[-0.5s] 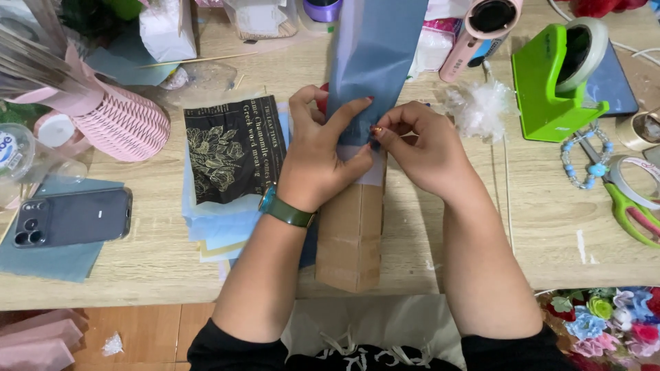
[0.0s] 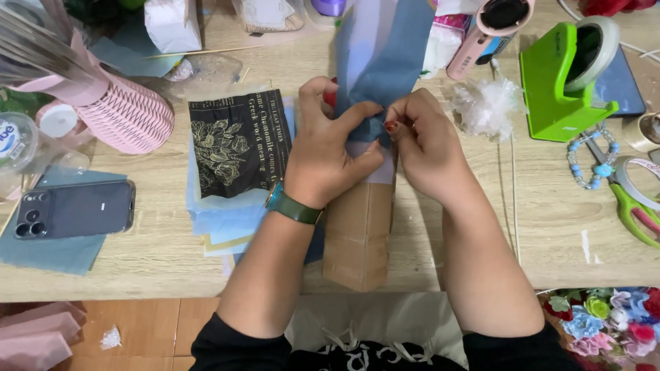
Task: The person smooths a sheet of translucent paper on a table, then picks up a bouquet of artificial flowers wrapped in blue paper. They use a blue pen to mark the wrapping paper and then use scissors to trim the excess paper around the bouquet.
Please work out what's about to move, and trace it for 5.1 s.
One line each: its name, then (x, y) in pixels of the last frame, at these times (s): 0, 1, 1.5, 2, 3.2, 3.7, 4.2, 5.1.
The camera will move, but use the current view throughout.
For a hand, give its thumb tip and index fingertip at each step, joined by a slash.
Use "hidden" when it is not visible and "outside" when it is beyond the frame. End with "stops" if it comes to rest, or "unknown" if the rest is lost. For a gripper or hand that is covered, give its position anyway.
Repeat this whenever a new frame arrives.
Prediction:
blue-wrapped bouquet with cardboard base: (366, 136) (345, 122) (346, 122) (358, 126) (357, 136) (361, 137) (366, 145) (366, 143)
blue-handled cutting pliers: hidden (399, 111) (395, 110) (401, 133) (393, 118) (432, 93) (445, 120) (417, 102)
left hand: (376, 145)/(377, 107) (357, 125)/(329, 104) (351, 130)/(317, 112) (352, 125)/(322, 110) (348, 125)/(365, 117) (355, 125)/(362, 127) (362, 130)/(370, 128) (363, 134)/(370, 131)
right hand: (396, 115)/(388, 122) (448, 102)/(441, 93) (381, 116)/(409, 123) (395, 105)/(392, 92) (380, 122)/(407, 90) (437, 99)/(439, 99) (476, 92)/(465, 114) (456, 69)/(422, 68)

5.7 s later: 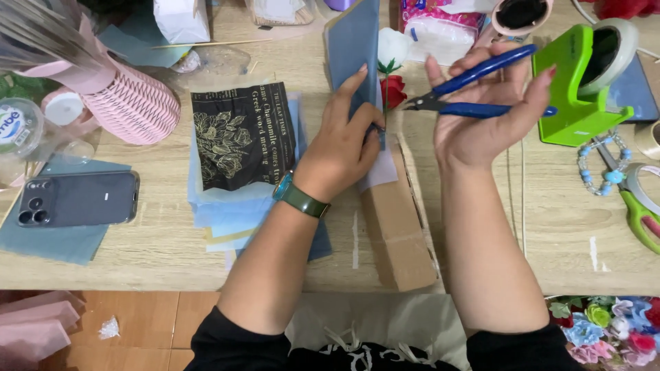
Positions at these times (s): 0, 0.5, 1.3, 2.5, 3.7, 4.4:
blue-wrapped bouquet with cardboard base: (375, 139) (371, 140) (370, 141) (372, 140) (364, 127) (359, 107)
blue-handled cutting pliers: (469, 93) (428, 103) (441, 104) stops
left hand: (373, 129)/(379, 127) (364, 126)/(372, 127) (366, 136)/(374, 130) (367, 125)/(373, 120) (336, 98)/(335, 105) (326, 85)/(332, 93)
right hand: (548, 72)/(494, 50) (395, 96)/(459, 89) (387, 140)/(381, 131) (397, 132)/(384, 125) (371, 149)/(387, 111) (359, 132)/(367, 103)

